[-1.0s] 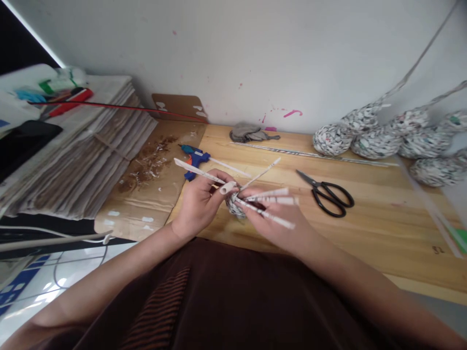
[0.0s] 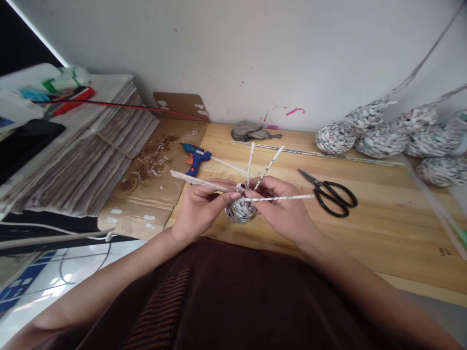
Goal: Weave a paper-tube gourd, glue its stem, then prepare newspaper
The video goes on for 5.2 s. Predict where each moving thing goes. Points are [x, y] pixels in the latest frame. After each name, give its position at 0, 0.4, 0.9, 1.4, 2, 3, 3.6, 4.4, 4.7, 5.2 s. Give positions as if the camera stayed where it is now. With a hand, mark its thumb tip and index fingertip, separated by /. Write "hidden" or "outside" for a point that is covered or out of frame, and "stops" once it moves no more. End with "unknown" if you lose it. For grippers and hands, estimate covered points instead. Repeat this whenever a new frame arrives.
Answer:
woven paper gourd with loose tube ends: [240, 206] [239, 204] [241, 207] [243, 210] [247, 216] [242, 220] stops
left hand: [240, 194]/[240, 191] [236, 188]/[225, 190] [237, 186]/[227, 189] [244, 187]/[230, 180] [243, 210]/[248, 197] [240, 206]/[242, 203] [246, 212]/[245, 208] [245, 207]/[242, 203] [244, 206]/[244, 204] [241, 206]/[243, 201]
right hand: [244, 194]/[245, 190] [244, 191]/[251, 190] [248, 183]/[241, 184] [246, 187]/[250, 191] [247, 187]/[254, 194] [251, 204]/[243, 204] [255, 207]/[251, 206] [255, 218]/[252, 215] [245, 218]/[250, 220] [248, 206]/[249, 206]

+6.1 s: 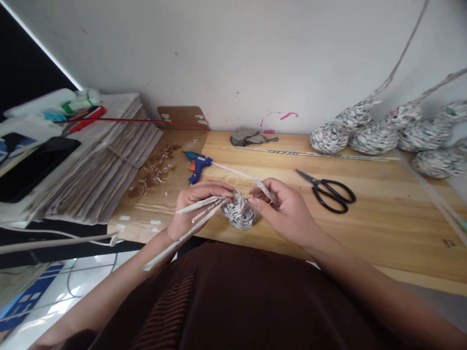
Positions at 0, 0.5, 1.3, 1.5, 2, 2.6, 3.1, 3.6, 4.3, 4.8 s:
woven paper gourd with loose tube ends: [240, 210] [239, 210] [237, 205] [233, 199] [236, 184] [242, 185] [241, 190] [243, 191] [243, 192] [249, 197]
short paper tube piece: [266, 193] [257, 186] [228, 167] [208, 158] hidden hidden [217, 162] stops
left hand: [227, 202]/[232, 197] [231, 203]/[227, 188] [224, 197]/[225, 183] [221, 194]/[221, 180] [229, 176]/[227, 169] [240, 180]/[234, 177] [234, 185]/[233, 186] [232, 189]/[239, 178] [242, 184]/[243, 161] [247, 185]/[258, 175]
right hand: [251, 199]/[254, 196] [247, 195]/[241, 197] [214, 166]/[206, 165] [211, 174]/[198, 167] [231, 194]/[228, 169] [234, 198]/[231, 177] [230, 206]/[230, 182] [232, 199]/[232, 183] [245, 185]/[247, 180] [248, 183]/[250, 187]

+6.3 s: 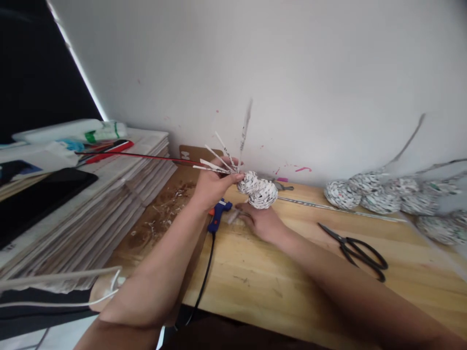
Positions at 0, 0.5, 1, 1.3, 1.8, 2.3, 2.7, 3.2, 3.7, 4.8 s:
woven paper gourd with loose tube ends: [258, 190] [256, 196] [262, 218] [262, 220] [261, 230] [262, 232] [262, 234] [261, 229] [256, 225] [265, 230]
short paper tube piece: [236, 216] [276, 218] hidden hidden hidden hidden hidden hidden hidden hidden
left hand: [244, 175]/[237, 163] [248, 180]/[243, 172] [264, 199]/[262, 198] [265, 201]/[264, 201] [263, 201]/[264, 202] [262, 211]/[267, 204] [262, 212]/[273, 203] [259, 208]/[269, 190] [258, 205]/[264, 193] [264, 211]/[269, 201]
right hand: [241, 213]/[237, 206] [281, 215]/[275, 211] [268, 207]/[263, 207] [271, 208]/[267, 210] [272, 207]/[267, 209] [271, 209]/[266, 209] [273, 210]/[266, 211] [263, 214]/[265, 205] [254, 224]/[257, 210] [263, 213]/[263, 208]

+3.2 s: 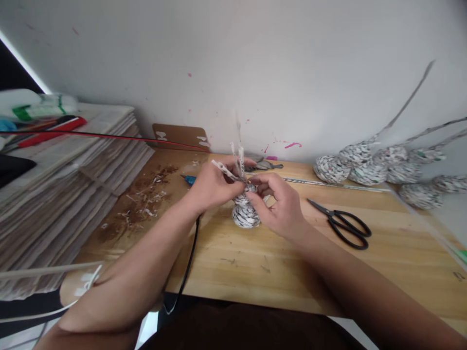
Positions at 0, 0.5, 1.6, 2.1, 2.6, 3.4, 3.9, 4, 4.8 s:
left hand: [244, 187]/[255, 167] [243, 184]/[249, 171] [250, 190]/[254, 179] [251, 196]/[258, 178] [253, 185]/[244, 187] [252, 183]/[248, 187] [252, 181]/[245, 186] [252, 181]/[245, 185] [259, 188]/[250, 188]
right hand: [249, 193]/[251, 183] [240, 204]/[242, 189] [248, 192]/[249, 188] [250, 192]/[255, 192] [253, 186]/[258, 185] [253, 185]/[258, 189] [258, 183]/[257, 184] stops

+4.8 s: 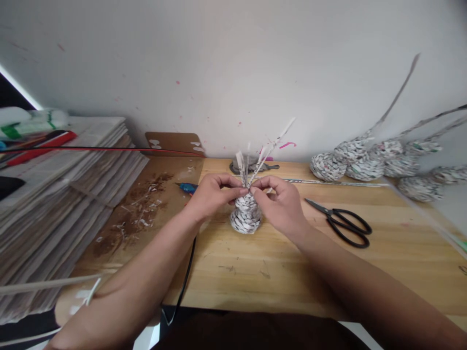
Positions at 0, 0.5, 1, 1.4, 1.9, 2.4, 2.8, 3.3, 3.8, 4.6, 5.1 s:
woven paper gourd with loose tube ends: [246, 213] [248, 208] [249, 207] [247, 212] [246, 200] [240, 191] [228, 176] [172, 148] [174, 151] [168, 147] [194, 158]
blue hot glue gun: [188, 190] [188, 190] [188, 190] [188, 190] [188, 190] [188, 190] [188, 190] [188, 190] [178, 206] [181, 199] [264, 164]
left hand: [253, 192]/[244, 192] [249, 188]/[243, 190] [246, 186]/[246, 191] [256, 190]/[252, 186] [259, 199]/[257, 178] [250, 188]/[252, 181] [235, 176]/[233, 169] [169, 137]/[162, 134] [171, 136]/[167, 138] [167, 138]/[163, 135] [187, 146]/[183, 142]
right hand: [252, 189]/[252, 191] [254, 190]/[250, 191] [255, 188]/[252, 190] [256, 188]/[254, 188] [261, 183]/[259, 184] [254, 187]/[251, 185] [255, 187]/[247, 183] [196, 208]/[213, 220] [192, 204]/[204, 215] [196, 192]/[201, 199] [262, 177]/[272, 191]

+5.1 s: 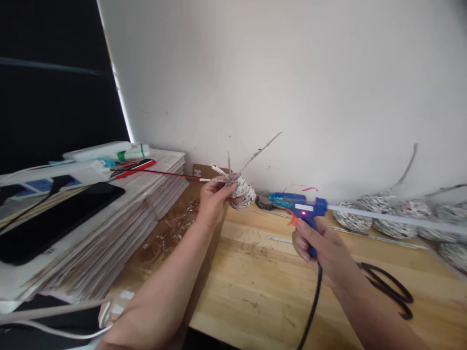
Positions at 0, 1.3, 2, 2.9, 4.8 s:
woven paper gourd with loose tube ends: [240, 193] [259, 213] [260, 215] [261, 220] [260, 225]
blue hot glue gun: [305, 209] [308, 225] [312, 225] [312, 226] [301, 221]
left hand: [239, 184]/[233, 180] [262, 211]/[261, 202] stops
right hand: [296, 216]/[301, 230] [291, 237]/[297, 242] [293, 238]/[302, 243] [293, 240]/[296, 242] [290, 234]/[289, 234]

